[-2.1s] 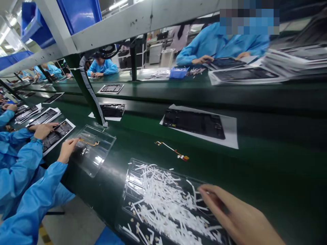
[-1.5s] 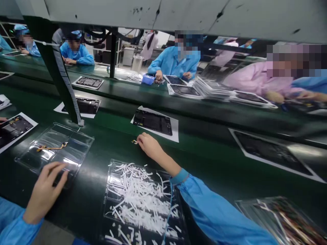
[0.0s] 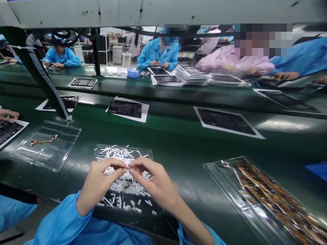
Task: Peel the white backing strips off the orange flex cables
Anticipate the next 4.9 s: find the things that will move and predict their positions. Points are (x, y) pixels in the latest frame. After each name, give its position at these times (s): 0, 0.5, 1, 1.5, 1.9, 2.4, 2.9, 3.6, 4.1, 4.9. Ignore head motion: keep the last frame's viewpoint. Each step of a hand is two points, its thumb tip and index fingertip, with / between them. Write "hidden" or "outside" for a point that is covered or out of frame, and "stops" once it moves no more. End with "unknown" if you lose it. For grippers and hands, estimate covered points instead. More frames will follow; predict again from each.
orange flex cable: (128, 167) (133, 156) (131, 154) (131, 156) (132, 155) (130, 154) (133, 153) (131, 155) (129, 157) (124, 153)
left hand: (125, 168)/(126, 167) (126, 160)/(126, 152) (127, 159)/(131, 151) (125, 164)/(129, 158) (123, 161)/(118, 155) (124, 161)/(127, 155) (121, 162)/(118, 155) (127, 165)/(133, 159) (122, 162)/(128, 155) (111, 148)/(114, 144)
right hand: (129, 167)/(128, 168) (136, 157)/(135, 163) (133, 159)/(131, 164) (132, 160)/(132, 167) (133, 158)/(134, 167) (130, 160)/(129, 167) (134, 156)/(134, 164) (130, 158)/(125, 161) (130, 159)/(128, 166) (132, 164)/(132, 169)

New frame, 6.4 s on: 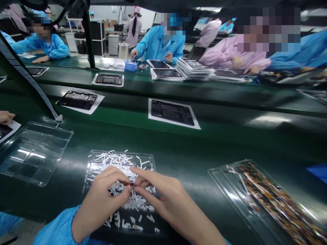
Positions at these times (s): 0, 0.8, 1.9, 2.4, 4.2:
orange flex cable: (131, 184) (127, 181) (124, 174) (124, 177) hidden
left hand: (128, 184)/(131, 188) (125, 182)/(126, 186) (122, 176)/(126, 188) (118, 181)/(123, 190) unknown
right hand: (136, 188)/(126, 170) (136, 179)/(132, 184) (130, 181)/(124, 177) (133, 181)/(127, 184) (262, 224)/(260, 226)

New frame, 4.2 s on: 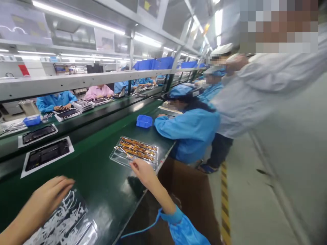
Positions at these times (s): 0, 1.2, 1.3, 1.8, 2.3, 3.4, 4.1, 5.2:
bunch of orange flex cables: hidden (136, 151) (137, 152) (137, 153) (138, 154) (137, 150) (58, 181) (52, 187)
right hand: (127, 165)/(129, 166) (137, 157)/(137, 153) (139, 157)/(139, 153) (137, 158)/(138, 153) (139, 159)/(140, 154) (137, 157)/(135, 151) (65, 181)/(64, 178) (139, 160)/(139, 160)

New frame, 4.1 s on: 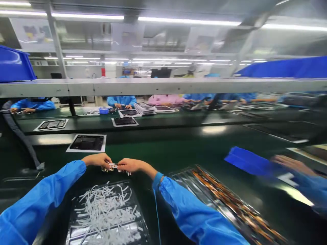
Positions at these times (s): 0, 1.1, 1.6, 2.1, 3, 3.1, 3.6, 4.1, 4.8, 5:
orange flex cable: hidden (220, 209) (201, 191) (114, 206) (108, 209) (112, 207) (109, 205) (102, 211) (96, 203) (96, 205)
right hand: (118, 172)/(118, 169) (219, 212)/(219, 212) (204, 198)/(202, 194) (115, 200)/(117, 209) (112, 208)/(111, 221) (113, 203)/(113, 215) (109, 205)/(107, 214) (102, 206)/(104, 220) (98, 205)/(94, 211) (98, 206)/(95, 213)

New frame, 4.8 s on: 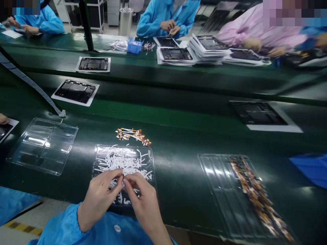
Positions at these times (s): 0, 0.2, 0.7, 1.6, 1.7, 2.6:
orange flex cable: (123, 176) (123, 177) (129, 179) (128, 177) (129, 176) (129, 186)
left hand: (119, 178)/(123, 172) (119, 180)/(122, 176) (123, 179)/(125, 171) (119, 171)/(123, 170) (118, 173)/(122, 166) (127, 182)/(136, 173)
right hand: (125, 179)/(121, 181) (125, 181)/(121, 184) (130, 181)/(127, 185) (134, 178)/(131, 183) (135, 177)/(133, 183) (129, 187)/(130, 173)

